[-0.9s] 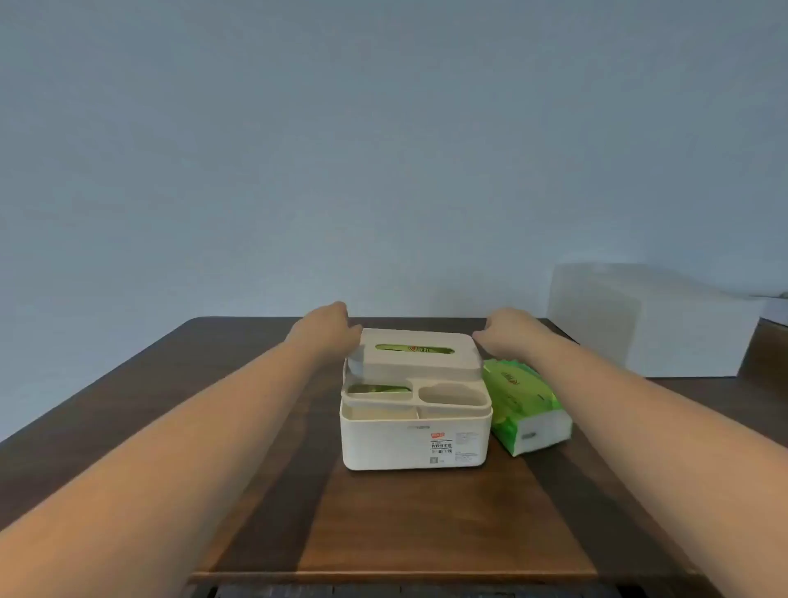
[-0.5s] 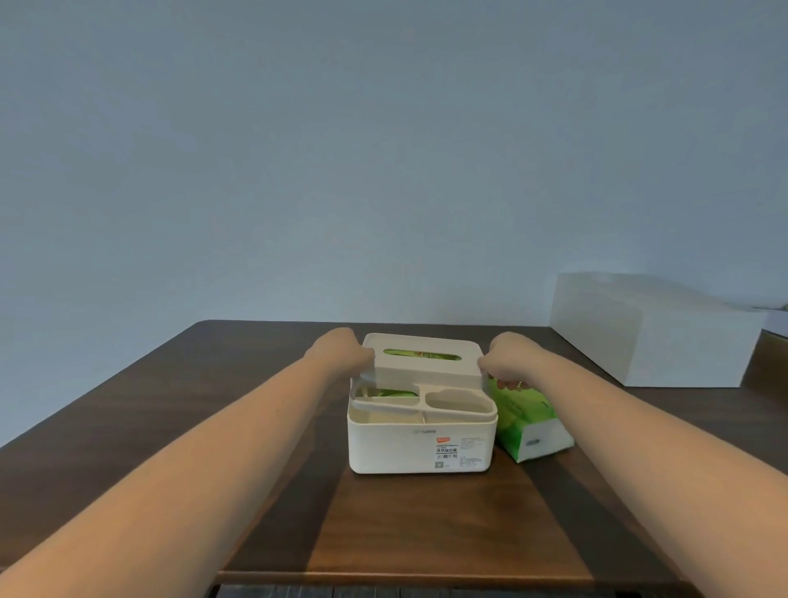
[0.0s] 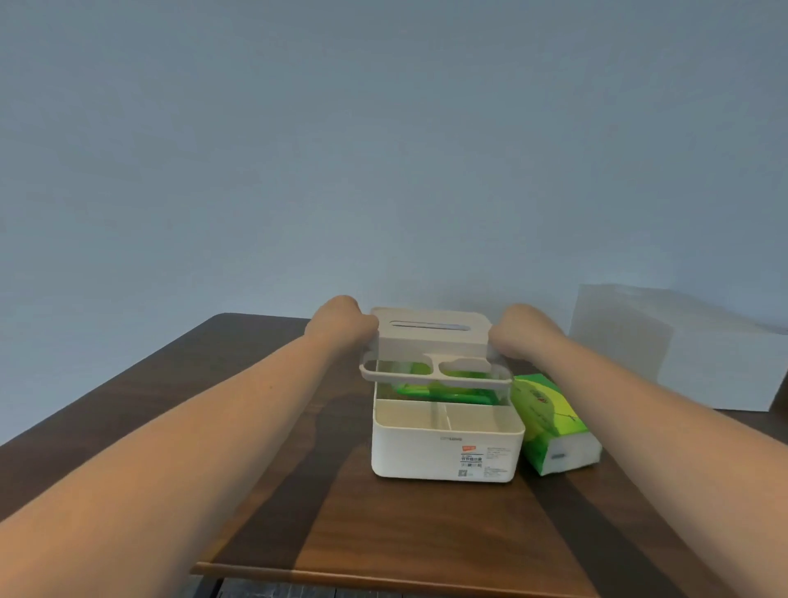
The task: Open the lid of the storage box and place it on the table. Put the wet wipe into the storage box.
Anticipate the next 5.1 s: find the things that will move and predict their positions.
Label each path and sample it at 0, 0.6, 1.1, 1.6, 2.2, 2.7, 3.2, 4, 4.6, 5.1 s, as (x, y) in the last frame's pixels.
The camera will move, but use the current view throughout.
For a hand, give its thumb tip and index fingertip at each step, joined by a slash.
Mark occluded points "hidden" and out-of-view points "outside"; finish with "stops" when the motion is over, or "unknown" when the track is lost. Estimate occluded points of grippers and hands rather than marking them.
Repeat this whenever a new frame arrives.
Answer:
white slotted box lid: (433, 346) (294, 360) (276, 393) (286, 391) stops
flat crumpled green wipe pack: (437, 388) (437, 388) (437, 388) (437, 388) (437, 388) (453, 354) (415, 296) (406, 321) (398, 341) (398, 341)
full green wipe pack: (554, 423) (554, 423) (554, 423) (554, 423) (554, 423) (551, 429) (550, 354) (443, 349) (437, 372) (443, 361)
left hand: (363, 323)/(360, 330) (231, 357)/(232, 356) (212, 382)/(216, 385) (251, 352)/(254, 351) (427, 370)/(423, 332) (409, 336)/(409, 339) (370, 294)/(372, 302) (370, 350)/(370, 357) (318, 344)/(319, 354) (238, 363)/(233, 357)
right hand: (506, 357)/(509, 352) (355, 373)/(364, 358) (341, 389)/(340, 389) (354, 349)/(349, 357) (521, 380)/(533, 367) (501, 421)/(525, 371) (523, 357)/(544, 317) (440, 373)/(414, 306) (420, 381)/(408, 348) (321, 356)/(322, 344)

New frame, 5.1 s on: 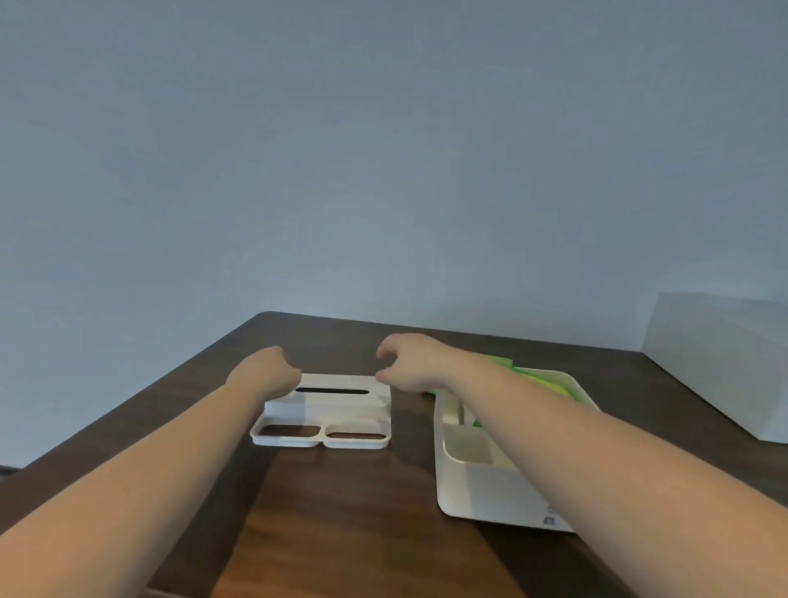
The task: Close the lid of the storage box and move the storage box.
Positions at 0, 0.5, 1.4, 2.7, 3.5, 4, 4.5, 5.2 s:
white slotted box lid: (325, 409) (328, 399) (534, 408) (520, 411) (538, 419) (615, 420) (675, 357) (656, 329)
white storage box: (495, 473) (495, 473) (495, 473) (495, 473) (515, 472) (576, 474) (643, 411) (642, 375)
full green wipe pack: (547, 386) (547, 386) (547, 386) (547, 386) (551, 413) (632, 411) (688, 344) (660, 317)
left hand: (287, 370)/(281, 363) (276, 377)/(274, 383) (436, 382)/(440, 373) (436, 382)/(444, 376) (442, 439)/(439, 476) (498, 439)/(502, 467) (584, 375)/(586, 392) (590, 343)/(598, 355)
right hand: (380, 370)/(379, 354) (362, 389)/(372, 386) (588, 390)/(597, 395) (576, 399)/(563, 379) (629, 483)/(619, 496) (709, 482)/(705, 492) (751, 424)/(737, 418) (713, 369)/(712, 365)

